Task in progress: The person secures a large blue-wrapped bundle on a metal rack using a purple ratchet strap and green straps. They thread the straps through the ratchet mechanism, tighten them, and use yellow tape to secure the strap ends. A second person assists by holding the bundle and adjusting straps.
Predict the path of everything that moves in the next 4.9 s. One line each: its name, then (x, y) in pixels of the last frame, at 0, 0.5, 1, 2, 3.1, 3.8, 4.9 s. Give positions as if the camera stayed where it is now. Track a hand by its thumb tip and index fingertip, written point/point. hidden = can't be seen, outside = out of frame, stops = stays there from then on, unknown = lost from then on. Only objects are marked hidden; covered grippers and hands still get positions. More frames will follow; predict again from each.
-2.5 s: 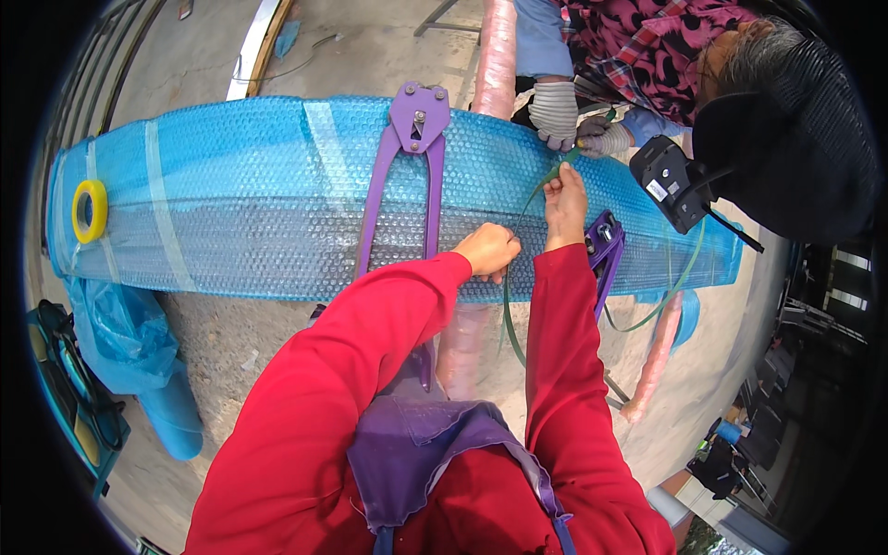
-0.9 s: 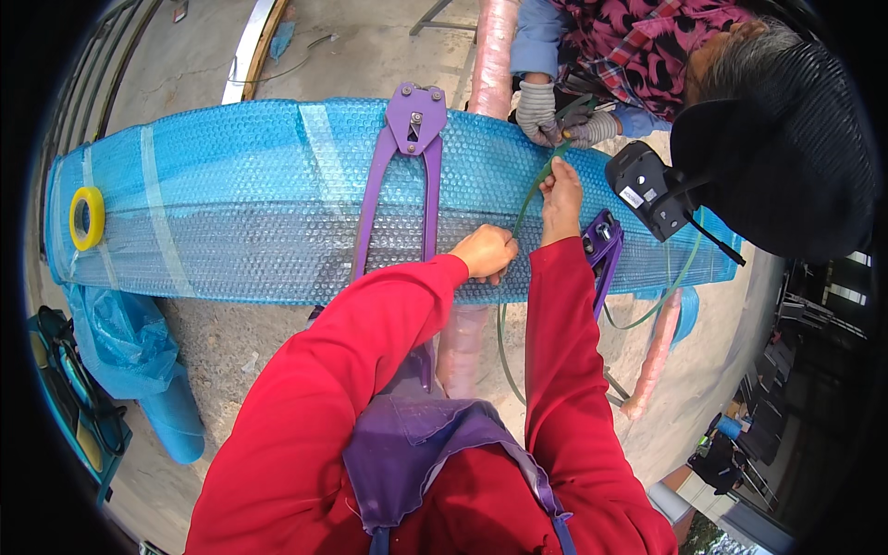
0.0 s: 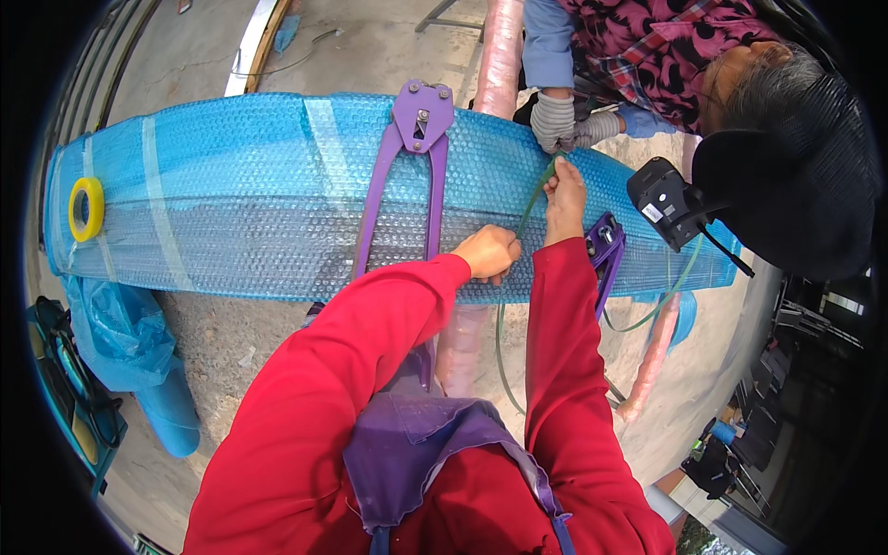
purple long-handled strap crimper: (419, 143) (419, 143) (419, 143) (419, 143) (423, 146) (411, 279) (321, 178)
green plastic packing strap: (529, 207) (528, 209) (527, 207) (529, 167) (444, 200) stops
left hand: (516, 247)/(510, 263) (518, 249)/(512, 263) (516, 248)/(513, 260) (331, 269)/(341, 246) (329, 277)/(331, 279) (103, 120)/(95, 84) (204, 1)/(226, 18)
right hand: (558, 158)/(558, 161) (557, 157)/(556, 161) (556, 159)/(555, 159) (566, 157)/(565, 153) (430, 327)/(438, 311) (490, 456)/(490, 411) (616, 406)/(593, 383)

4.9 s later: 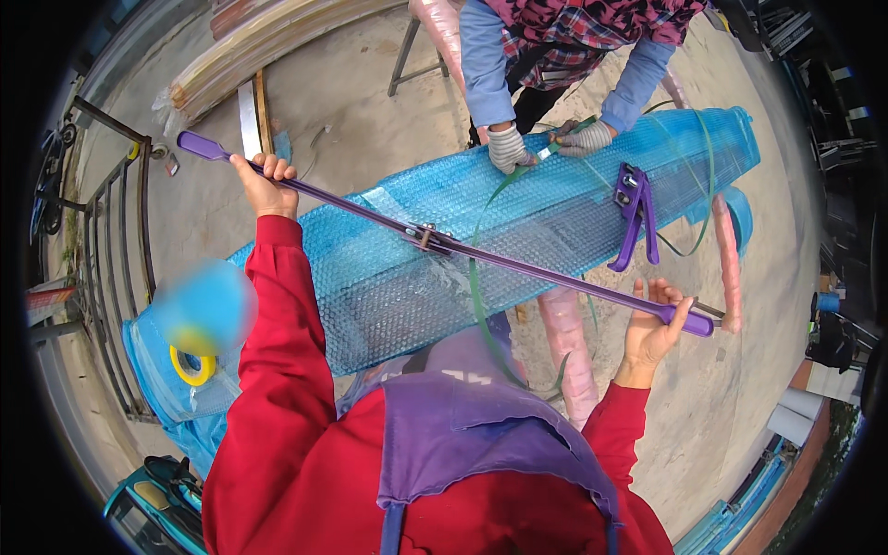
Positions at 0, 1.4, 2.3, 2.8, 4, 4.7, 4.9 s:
purple long-handled strap crimper: (430, 239) (571, 146) (558, 144) (556, 140) (598, 119) (584, 137) (579, 145)
left hand: (231, 157)/(260, 163) outside (397, 4)/(414, 17) (389, 1)/(405, 15) outside outside outside
right hand: (695, 303)/(670, 294) (681, 254)/(671, 268) (682, 245)/(672, 259) (681, 241)/(674, 251) (771, 166)/(769, 191) (750, 190)/(740, 191) (713, 242)/(697, 241)

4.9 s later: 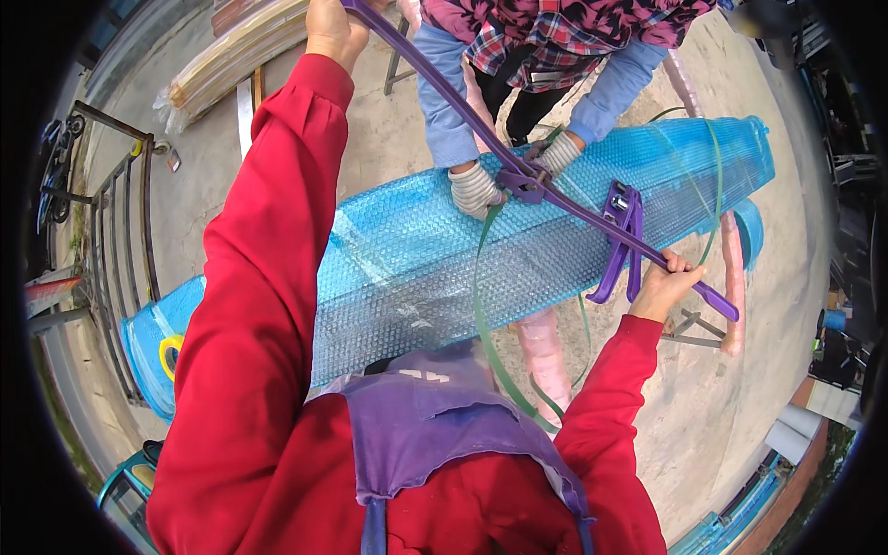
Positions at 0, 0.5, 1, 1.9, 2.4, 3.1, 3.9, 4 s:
purple long-handled strap crimper: (526, 179) (550, 178) (536, 178) (535, 160) (529, 159) (511, 164) (511, 153) (516, 154)
right hand: (707, 274)/(689, 272) (716, 288)/(698, 282) (730, 277)/(707, 275) (719, 263)/(696, 258) (700, 273)/(680, 274) (784, 308)/(759, 313) (854, 223)/(833, 263) (852, 218)/(833, 259)

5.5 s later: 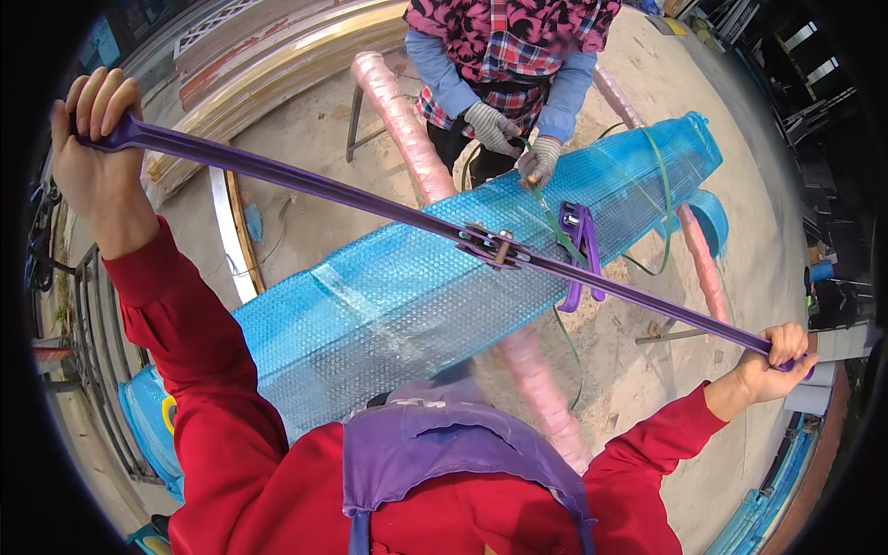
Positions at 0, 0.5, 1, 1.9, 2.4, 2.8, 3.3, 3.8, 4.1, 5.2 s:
purple long-handled strap crimper: (494, 248) (474, 339) (465, 279) (472, 242) (453, 233) (451, 244) stops
green plastic packing strap: (549, 218) (549, 218) (549, 218) (549, 218) (549, 218) (515, 239) (412, 344) outside outside (102, 474)
right hand: (817, 354)/(794, 358) (572, 487)/(619, 413) (356, 403)/(349, 390) (346, 406)/(339, 401) (384, 352)/(376, 340) (523, 227)/(527, 224) (442, 288)/(435, 301) (307, 507)/(321, 507) (227, 474)/(224, 462) (84, 392)/(79, 383)

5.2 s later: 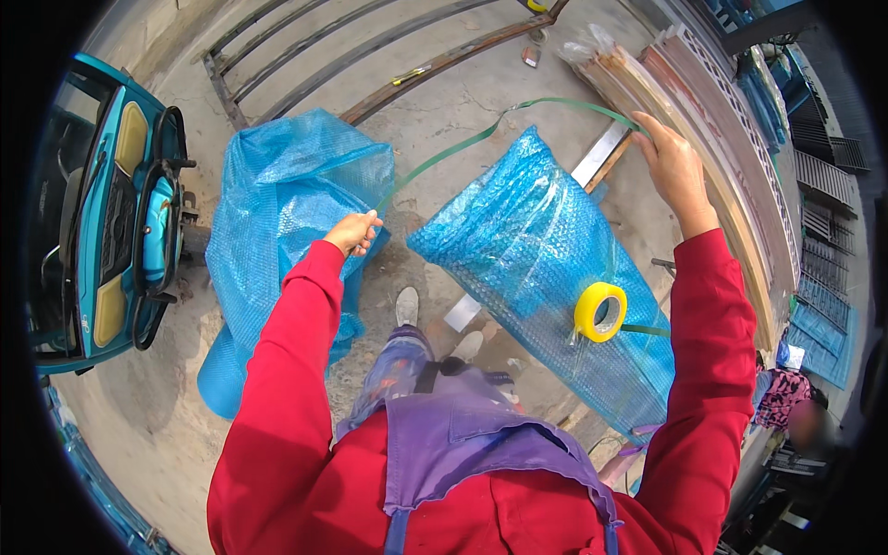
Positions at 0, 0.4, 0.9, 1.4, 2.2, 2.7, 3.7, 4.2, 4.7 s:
green plastic packing strap: (493, 129) (473, 124) (509, 102) (484, 108) (628, 216) (541, 389) (149, 276) (148, 231) (99, 226)
left hand: (375, 214)/(381, 223) (380, 227)/(384, 239) (336, 242)/(333, 241) (387, 246)/(395, 266) (480, 366)/(487, 346) (460, 377)/(468, 373) unknown
right hand: (643, 140)/(642, 121) (609, 110)/(596, 93) (631, 104)/(623, 98) (596, 119)/(592, 120) (621, 266)/(617, 251) (545, 352)/(534, 348) (322, 336)/(317, 329) (403, 148)/(400, 145) (483, 7)/outside

